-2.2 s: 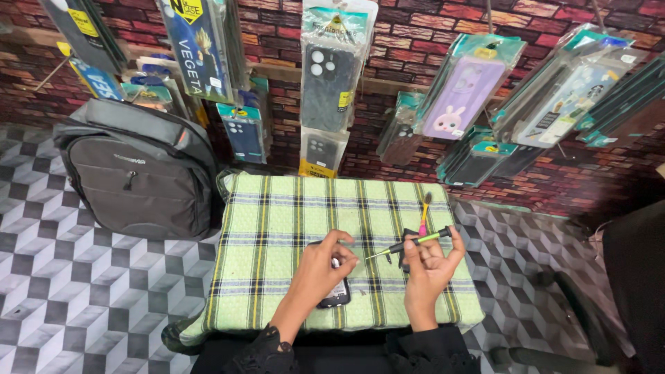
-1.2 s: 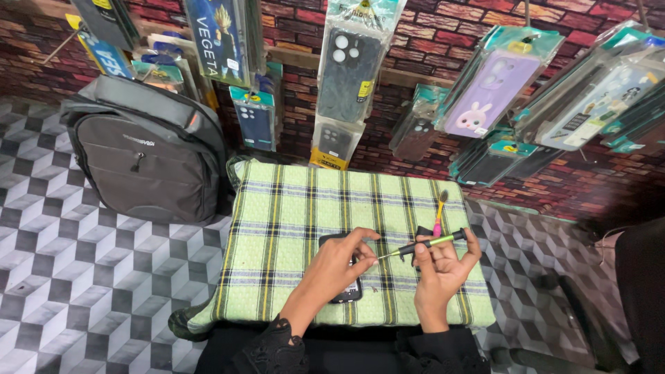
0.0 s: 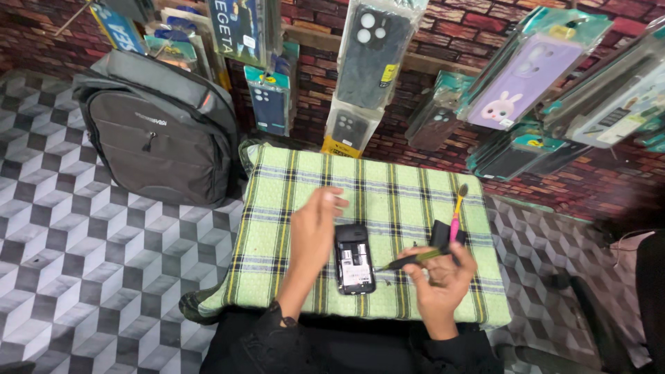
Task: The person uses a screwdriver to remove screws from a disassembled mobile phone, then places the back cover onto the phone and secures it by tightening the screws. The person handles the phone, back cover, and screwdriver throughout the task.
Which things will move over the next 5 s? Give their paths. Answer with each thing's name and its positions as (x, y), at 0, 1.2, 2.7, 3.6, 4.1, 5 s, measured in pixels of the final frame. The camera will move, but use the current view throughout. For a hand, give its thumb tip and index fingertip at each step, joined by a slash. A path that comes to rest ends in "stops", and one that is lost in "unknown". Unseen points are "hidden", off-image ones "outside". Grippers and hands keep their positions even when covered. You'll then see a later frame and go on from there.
green and black precision screwdriver: (414, 259) (373, 283) (427, 256) (400, 266) (376, 277) (365, 286)
left hand: (329, 190)/(341, 190) (290, 183)/(315, 185) (371, 268)/(377, 260) (354, 212)/(355, 215) (335, 201)/(339, 206) (336, 201)/(338, 204)
right hand: (408, 265)/(451, 241) (365, 292)/(389, 269) (417, 258)/(472, 243) (394, 271)/(434, 253) (372, 285)/(397, 260) (354, 295)/(378, 269)

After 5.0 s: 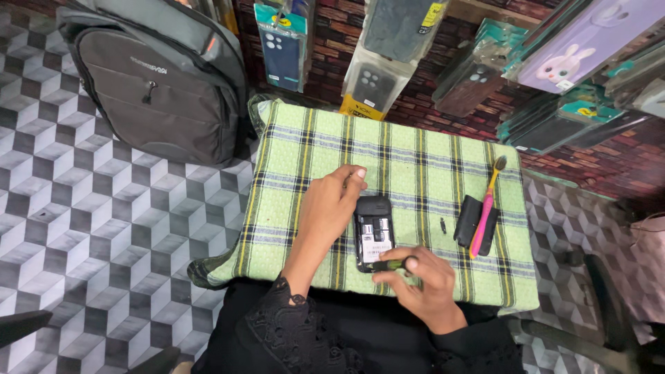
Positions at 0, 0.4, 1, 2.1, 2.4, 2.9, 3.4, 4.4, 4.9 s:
left hand: (361, 170)/(361, 173) (360, 169)/(361, 173) (360, 169)/(362, 170) (357, 170)/(357, 173) (356, 172)/(349, 162) (375, 173)/(370, 168) (387, 177)/(379, 171) stops
right hand: (376, 273)/(409, 250) (377, 285)/(402, 265) (371, 279)/(408, 251) (363, 282)/(395, 255) (372, 267)/(413, 236) (379, 274)/(404, 256) (390, 269)/(417, 245) (389, 267)/(419, 253) (381, 272)/(423, 257)

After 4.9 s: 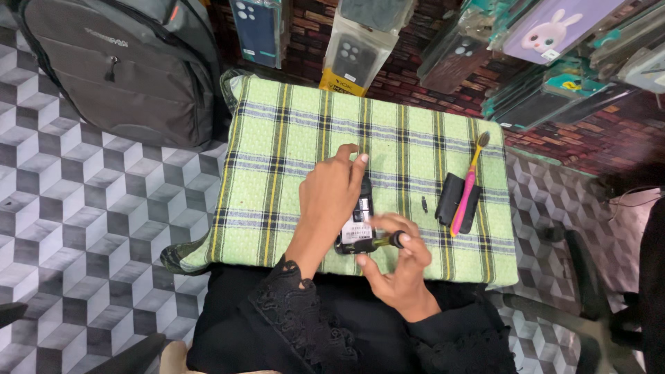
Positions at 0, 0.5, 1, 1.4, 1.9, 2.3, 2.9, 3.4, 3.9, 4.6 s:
green and black precision screwdriver: (378, 242) (372, 248) (427, 215) (428, 201) (414, 199) stops
black mobile phone: (359, 216) (359, 216) (359, 216) (359, 216) (359, 216) (356, 213) (355, 215) (350, 204) (348, 203) (349, 209)
black phone back cover: (457, 204) (457, 204) (457, 204) (457, 204) (457, 204) (457, 204) (467, 206) (466, 206) (365, 231) (351, 224)
pink and yellow toothbrush: (469, 184) (469, 184) (469, 184) (469, 184) (469, 184) (469, 183) (487, 188) stops
left hand: (363, 154)/(354, 150) (356, 151)/(347, 150) (356, 152)/(346, 151) (355, 153)/(346, 150) (360, 180)/(346, 154) (345, 209)/(345, 168) (344, 207)/(339, 174) (343, 194)/(333, 162) (340, 169)/(331, 163) (337, 177)/(340, 164)
right hand: (360, 253)/(400, 236) (369, 250)/(390, 239) (412, 218)/(477, 190) (419, 204)/(445, 167) (466, 207)/(491, 187) (460, 212)/(481, 191) (437, 219)/(464, 195) (437, 218)/(463, 198) (347, 263)/(363, 229) (340, 259)/(352, 225)

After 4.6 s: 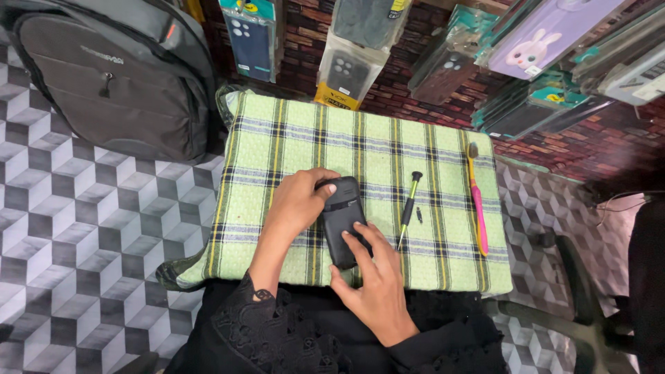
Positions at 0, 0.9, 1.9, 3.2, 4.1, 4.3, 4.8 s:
black mobile phone: (344, 220) (345, 216) (349, 213) (362, 196) (362, 209) stops
black phone back cover: (347, 235) (347, 227) (352, 224) (364, 208) (364, 217) (364, 217) (359, 214)
left hand: (331, 188)/(334, 176) (333, 185)/(336, 174) (335, 186)/(342, 173) (364, 181)/(362, 177) (354, 180)/(329, 166) (354, 181)/(329, 167) (352, 177)/(353, 166)
right hand: (336, 270)/(347, 236) (333, 260)/(347, 226) (342, 256)/(370, 206) (388, 230)/(387, 201) (390, 227)/(386, 206) (391, 230)/(386, 208) (362, 253)/(371, 220)

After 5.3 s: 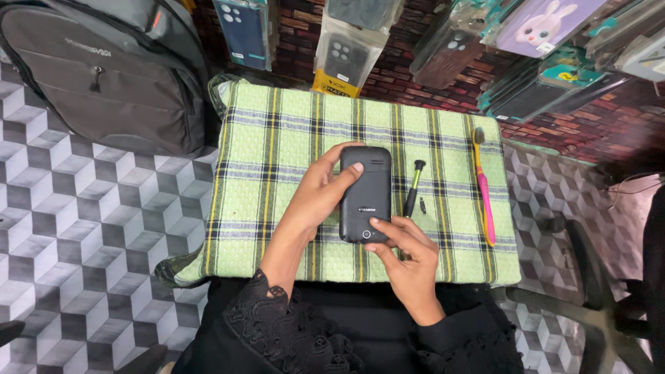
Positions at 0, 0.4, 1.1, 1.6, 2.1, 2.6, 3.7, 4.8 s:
black mobile phone: (366, 194) (366, 195) (367, 192) (367, 191) (366, 189) (374, 186) (381, 203) (380, 201)
black phone back cover: (366, 207) (366, 207) (367, 205) (367, 202) (367, 201) (376, 197) (385, 218) (385, 215)
left hand: (361, 167)/(368, 148) (363, 169)/(369, 150) (366, 166)/(368, 144) (366, 218)/(357, 131) (367, 213)/(353, 141) (372, 207)/(359, 143) (369, 186)/(361, 163) (369, 184)/(366, 165)
right hand: (367, 244)/(377, 220) (366, 245)/(375, 220) (369, 241)/(377, 217) (368, 239)/(374, 213) (373, 235)/(378, 212) (398, 226)/(393, 224) (378, 243)/(378, 234) (395, 230)/(376, 210)

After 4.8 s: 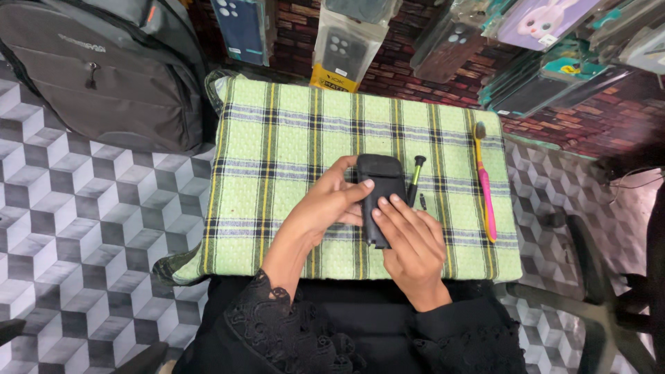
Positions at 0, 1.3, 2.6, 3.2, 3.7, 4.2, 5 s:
green and black precision screwdriver: (412, 191) (412, 191) (461, 182) (371, 230) (366, 234) (364, 237) (372, 242)
black mobile phone: (381, 198) (352, 180) (357, 213) stops
black phone back cover: (387, 212) (471, 173) hidden (444, 205) stops
left hand: (371, 181)/(367, 162) (340, 156)/(342, 151) (346, 199)/(342, 174) (344, 199)/(340, 173) (344, 199)/(339, 173) (344, 199)/(340, 173) (336, 198)/(333, 170)
right hand: (396, 227)/(378, 208) (481, 198)/(471, 183) (447, 199)/(443, 167) (363, 244)/(401, 208) (360, 247)/(396, 220) (359, 250)/(394, 226) (361, 255)/(384, 233)

